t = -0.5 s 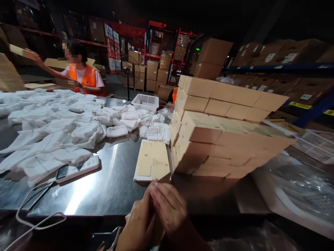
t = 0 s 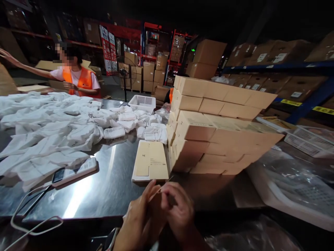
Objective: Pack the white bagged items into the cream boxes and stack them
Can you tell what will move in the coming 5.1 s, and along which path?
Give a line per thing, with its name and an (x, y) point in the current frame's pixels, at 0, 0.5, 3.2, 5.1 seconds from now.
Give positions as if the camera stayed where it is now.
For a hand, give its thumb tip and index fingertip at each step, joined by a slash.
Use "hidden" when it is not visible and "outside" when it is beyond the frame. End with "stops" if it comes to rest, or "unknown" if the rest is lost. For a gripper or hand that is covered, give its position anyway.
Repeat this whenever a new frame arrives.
cream cardboard box: (156, 213) (152, 193) (268, 123) (211, 119)
cream cardboard box: (150, 160) (150, 160) (150, 162) (180, 145)
left hand: (155, 209)/(152, 181) (146, 180)/(150, 178) (141, 158)/(139, 157) (175, 159)/(178, 147)
right hand: (167, 188)/(162, 191) (205, 206)/(207, 207) (264, 139)/(310, 125) (213, 126)/(217, 107)

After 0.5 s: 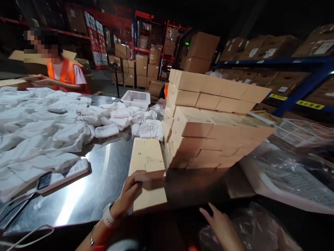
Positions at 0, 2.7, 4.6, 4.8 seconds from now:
cream cardboard box: (149, 193) (269, 117) (208, 114) (198, 116)
cream cardboard box: (147, 155) (147, 161) (178, 143) (171, 146)
left hand: (143, 181)/(147, 178) (136, 156)/(134, 156) (172, 157)/(175, 144) (168, 154)/(169, 142)
right hand: (202, 201)/(204, 201) (266, 134)/(308, 118) (211, 121)/(215, 101) (207, 118)/(203, 101)

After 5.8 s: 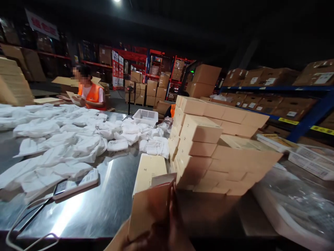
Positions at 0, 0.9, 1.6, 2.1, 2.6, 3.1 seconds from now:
cream cardboard box: (151, 208) (154, 231) (160, 233) (156, 243) (151, 241) (153, 245)
left hand: (142, 235)/(147, 222) (146, 218)/(148, 197) (150, 220)/(150, 197) (145, 231)/(150, 223) (140, 231)/(138, 223) (146, 231)/(149, 230)
right hand: (158, 213)/(168, 187) (157, 205)/(149, 199) (167, 201)/(163, 206) unknown

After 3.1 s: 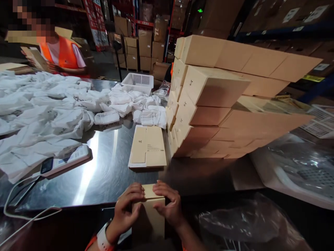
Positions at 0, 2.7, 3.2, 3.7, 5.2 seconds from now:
cream cardboard box: (149, 213) (144, 170) (148, 183) (150, 193) (155, 183)
left hand: (142, 201)/(145, 200) (135, 188)/(123, 163) (134, 186)/(136, 176) (143, 187)/(142, 171) (140, 182)/(145, 166)

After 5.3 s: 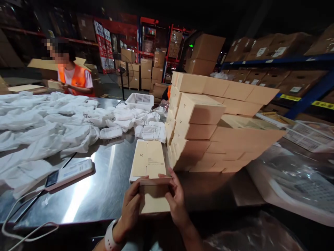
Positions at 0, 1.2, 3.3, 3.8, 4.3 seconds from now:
cream cardboard box: (155, 197) (156, 200) (234, 115) stops
cream cardboard box: (149, 159) (149, 159) (141, 197) (146, 224) (149, 221)
left hand: (140, 194)/(146, 179) (153, 210)/(157, 202) (124, 184)/(126, 166) (143, 238)/(147, 225) (139, 202)/(142, 204)
right hand: (163, 191)/(167, 169) (155, 215)/(155, 202) (215, 180)/(218, 159) (161, 199)/(156, 198) (161, 197)/(157, 191)

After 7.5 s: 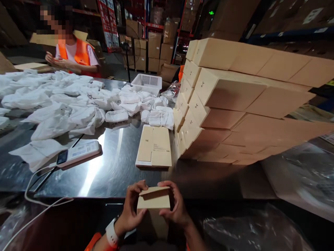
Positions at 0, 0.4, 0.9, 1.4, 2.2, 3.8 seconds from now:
left hand: (145, 206)/(141, 193) (149, 209)/(153, 203) (149, 208)/(152, 204) (150, 207)/(152, 204) (149, 216)/(151, 207) (115, 153)/(120, 160)
right hand: (163, 218)/(162, 185) (160, 220)/(161, 199) (160, 219)/(157, 198) (160, 214)/(154, 199) (163, 210)/(157, 208) unknown

